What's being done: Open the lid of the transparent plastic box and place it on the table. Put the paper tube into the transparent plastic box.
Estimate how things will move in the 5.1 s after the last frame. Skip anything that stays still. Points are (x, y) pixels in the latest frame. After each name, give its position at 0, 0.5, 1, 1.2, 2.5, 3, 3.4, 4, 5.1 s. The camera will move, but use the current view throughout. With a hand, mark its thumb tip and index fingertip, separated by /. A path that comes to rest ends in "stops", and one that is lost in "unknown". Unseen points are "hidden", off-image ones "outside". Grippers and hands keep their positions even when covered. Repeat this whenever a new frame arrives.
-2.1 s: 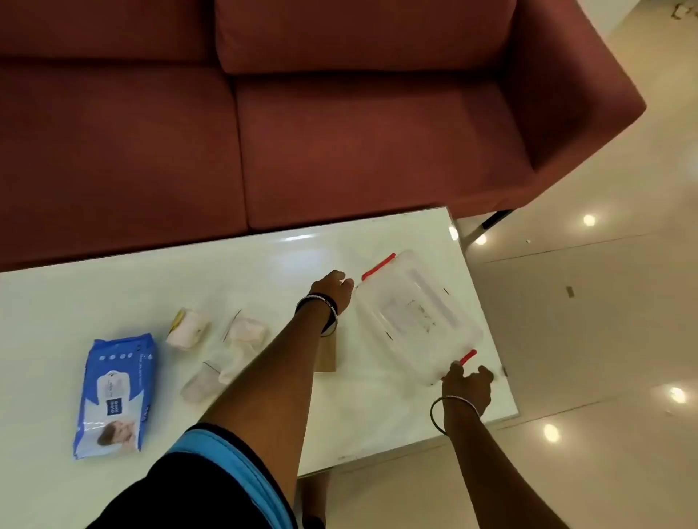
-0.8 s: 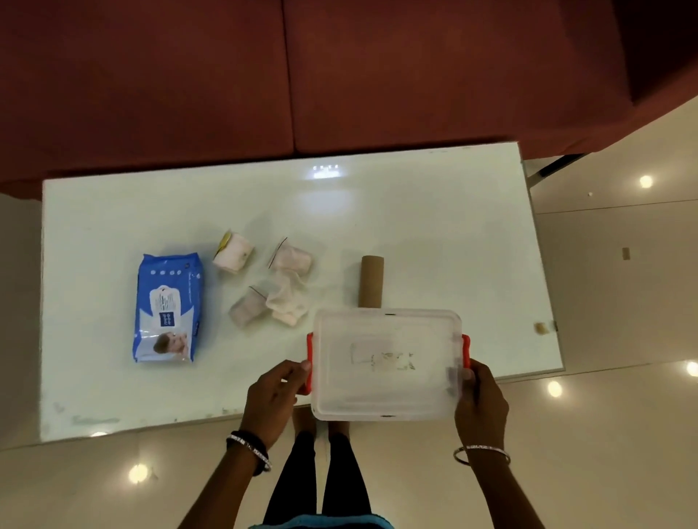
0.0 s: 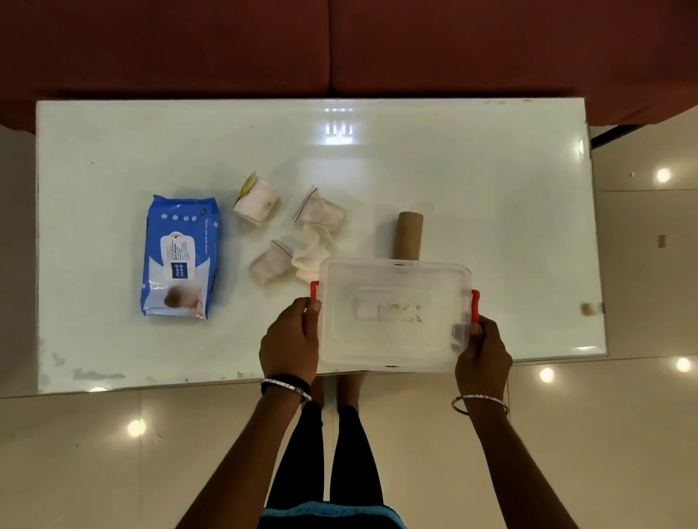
transparent plastic lid: (395, 314) (393, 316) (396, 318) (397, 319) (399, 317) (394, 318) (515, 299) (514, 236) (499, 241)
left hand: (311, 300)/(314, 309) (303, 308)/(315, 323) (306, 309)/(320, 314) (307, 309)/(321, 315) (308, 308)/(320, 317) stops
right hand: (481, 329)/(473, 322) (480, 333)/(474, 323) (461, 330)/(451, 326) (487, 307)/(484, 296) (310, 349)/(313, 288) (310, 343)/(318, 289) (463, 358)/(503, 285) (520, 294)/(550, 291) (391, 236)/(422, 232)

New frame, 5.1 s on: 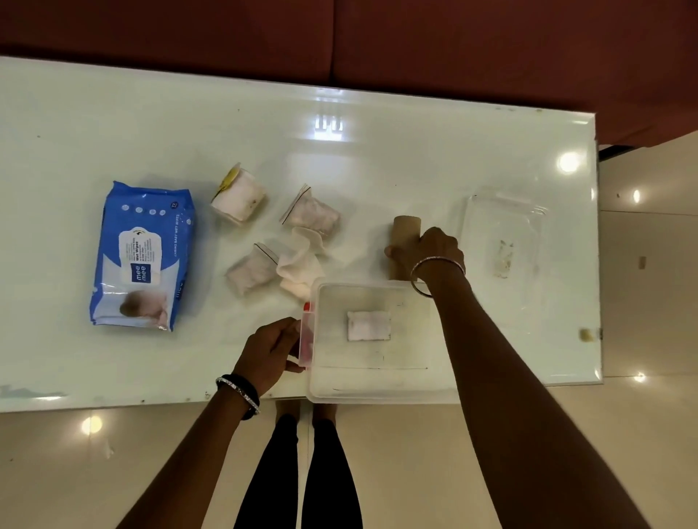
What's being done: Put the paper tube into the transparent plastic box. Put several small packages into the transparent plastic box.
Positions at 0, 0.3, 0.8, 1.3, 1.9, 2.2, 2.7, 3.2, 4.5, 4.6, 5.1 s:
brown paper tube: (404, 244) (410, 226) (352, 334) (334, 322) stops
small zip bag of cotton: (311, 213) (311, 213) (311, 213) (311, 213) (311, 213) (304, 211) (369, 189) (388, 333) (367, 315) stops
small zip bag of cotton: (252, 269) (252, 269) (252, 269) (252, 269) (252, 269) (254, 267) (241, 262) (289, 302) (409, 328) (410, 318) (397, 307)
left hand: (292, 326)/(307, 338) (294, 326)/(309, 336) (271, 315)/(283, 320) (268, 285)/(273, 287) (244, 277)/(224, 260) (257, 278)/(232, 257) (249, 272)/(229, 263) (286, 306)/(287, 302) (358, 335)/(361, 322) (334, 325)/(340, 318) (288, 296)/(277, 283)
right hand: (390, 246)/(423, 243) (389, 226)/(418, 223) (331, 331)/(353, 323) (327, 336)/(349, 320) (317, 202)/(326, 193) (307, 214)/(318, 199) (350, 191)/(372, 185) (376, 329)/(387, 330) (402, 327)/(411, 328) (409, 317)/(423, 318) (410, 310)/(433, 306)

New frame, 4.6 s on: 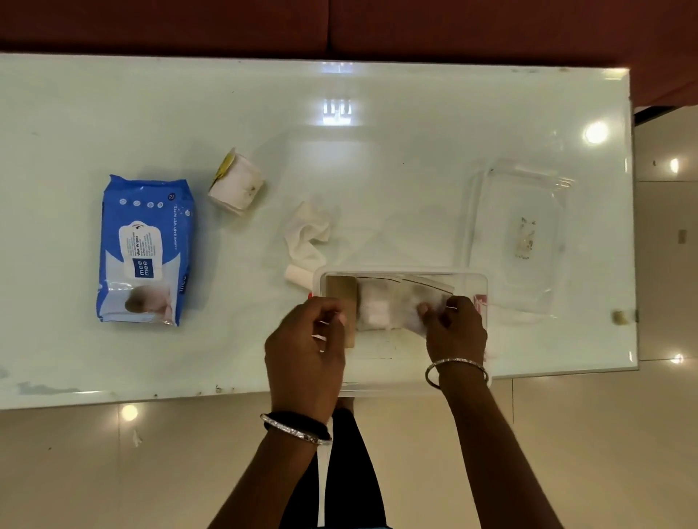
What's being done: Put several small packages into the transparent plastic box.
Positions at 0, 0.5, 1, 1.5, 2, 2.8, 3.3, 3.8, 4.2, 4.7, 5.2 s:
small zip bag of cotton: (421, 304) (410, 295) stops
white gauze bandage roll: (304, 257) (304, 257) (302, 266) (204, 274) (125, 257) (174, 295) (202, 290) (227, 291) (239, 296) (256, 299) (263, 301)
left hand: (338, 314)/(345, 306) (293, 285)/(282, 272) (307, 273)/(291, 274) (249, 271)/(242, 243) (164, 274)/(147, 229) (197, 294)/(201, 253) (210, 288)/(224, 260) (231, 285)/(246, 265) (229, 280)/(249, 269) (244, 293)/(267, 282) (244, 289)/(270, 283)
right hand: (421, 303)/(437, 303) (422, 295)/(447, 291) (384, 281)/(383, 275) (256, 237)/(263, 218) (200, 246)/(202, 234) (217, 273)/(221, 270) (237, 269)/(247, 238) (254, 290)/(253, 257) (262, 301)/(261, 270) (274, 302)/(273, 276) (283, 298)/(280, 279)

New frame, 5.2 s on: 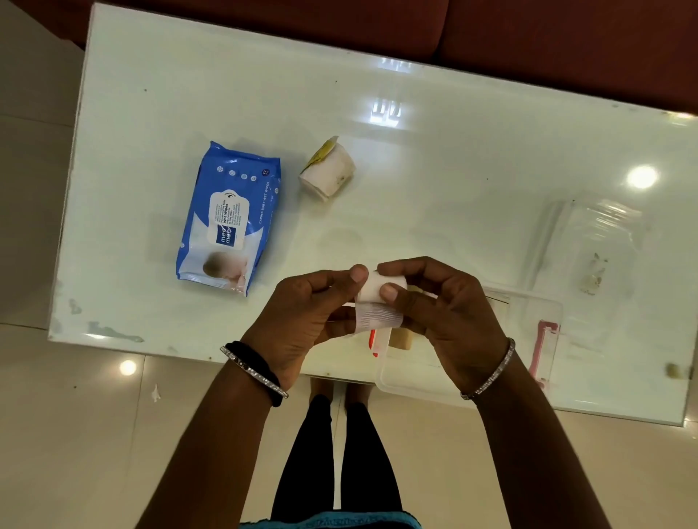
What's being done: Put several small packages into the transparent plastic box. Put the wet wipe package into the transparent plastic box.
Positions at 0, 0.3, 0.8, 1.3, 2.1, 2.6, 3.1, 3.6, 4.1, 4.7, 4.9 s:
white gauze bandage roll: (380, 292) (380, 296) (379, 295) (380, 298) (454, 361) (425, 344) (419, 347) stops
white roll with yellow label: (327, 168) (327, 168) (327, 168) (327, 168) (327, 168) (327, 168) (327, 168) (332, 165) (374, 212) (480, 360) (464, 351)
left hand: (362, 278)/(369, 276) (367, 292)/(371, 273) (373, 296)/(372, 271) (369, 297)/(371, 278) (394, 337)/(394, 316) (391, 338)/(382, 325) (348, 272)/(343, 270) (341, 191)/(317, 156) (394, 246)/(364, 206) (387, 289)/(387, 286) (391, 301)/(388, 293)
right hand: (389, 292)/(382, 274) (392, 283)/(378, 280) (398, 282)/(383, 273) (399, 286)/(386, 281) (441, 370)/(442, 351) (410, 349)/(427, 347) (450, 316)/(456, 330) (375, 204)/(377, 206) (374, 215)/(388, 212) (458, 351)/(481, 370) (443, 340)/(469, 353)

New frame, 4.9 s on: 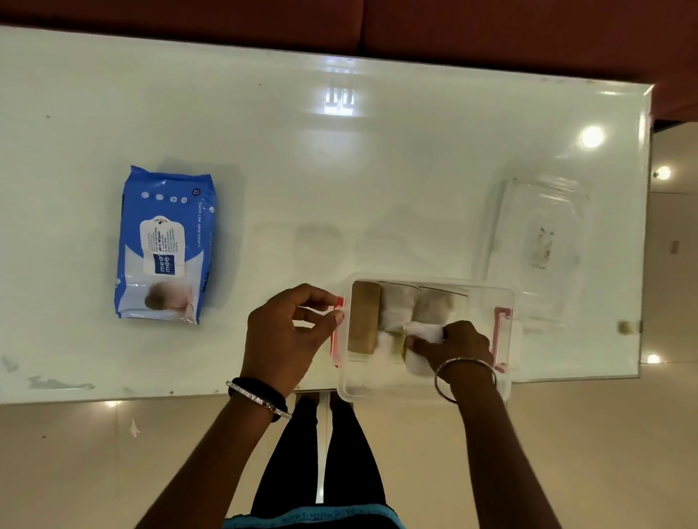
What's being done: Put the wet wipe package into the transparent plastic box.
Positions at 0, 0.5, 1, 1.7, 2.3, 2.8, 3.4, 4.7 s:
white roll with yellow label: (423, 347) (414, 347) (296, 352) (296, 352) (296, 352) hidden hidden hidden
blue wet wipe package: (166, 245) (166, 245) (163, 244) (180, 252) (261, 272) (376, 318) (428, 339) (413, 322)
left hand: (341, 311)/(337, 302) (310, 311)/(308, 300) (181, 308)/(180, 304) (141, 294)/(151, 288) (185, 303)/(209, 285) (281, 307)/(301, 295) (379, 317)/(371, 304) (425, 352)/(413, 297)
right hand: (406, 336)/(434, 343) (409, 340)/(448, 339) (228, 238)/(238, 229) (188, 185)/(203, 197) (309, 217)/(303, 240) (464, 307)/(447, 304) (469, 334)/(467, 332) (416, 343)/(450, 299)

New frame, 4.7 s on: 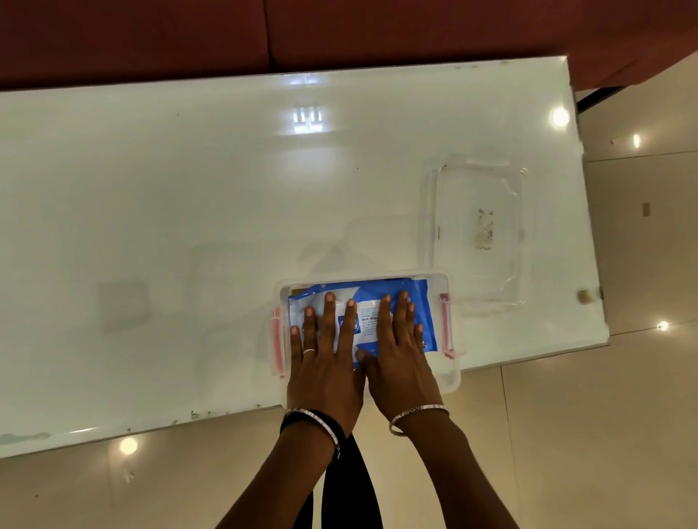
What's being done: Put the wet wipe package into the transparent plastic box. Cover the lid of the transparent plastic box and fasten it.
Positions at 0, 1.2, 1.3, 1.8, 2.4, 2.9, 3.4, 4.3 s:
transparent plastic lid: (482, 230) (482, 230) (482, 230) (479, 234) (482, 176) (351, 289) (344, 301) (342, 297)
blue wet wipe package: (362, 323) (339, 294) stops
left hand: (370, 351)/(347, 298) (276, 226)/(273, 217) (335, 188)/(338, 181) (472, 168)/(457, 150) (416, 92)/(407, 104) (247, 311)/(223, 264) (250, 314)/(221, 266) (245, 302)/(230, 291)
right hand: (361, 343)/(388, 294) (494, 272)/(497, 276) (503, 288)/(518, 292) (487, 296)/(484, 299) (593, 241)/(553, 243) (443, 285)/(454, 253) (422, 300)/(442, 269) (412, 291)/(420, 280)

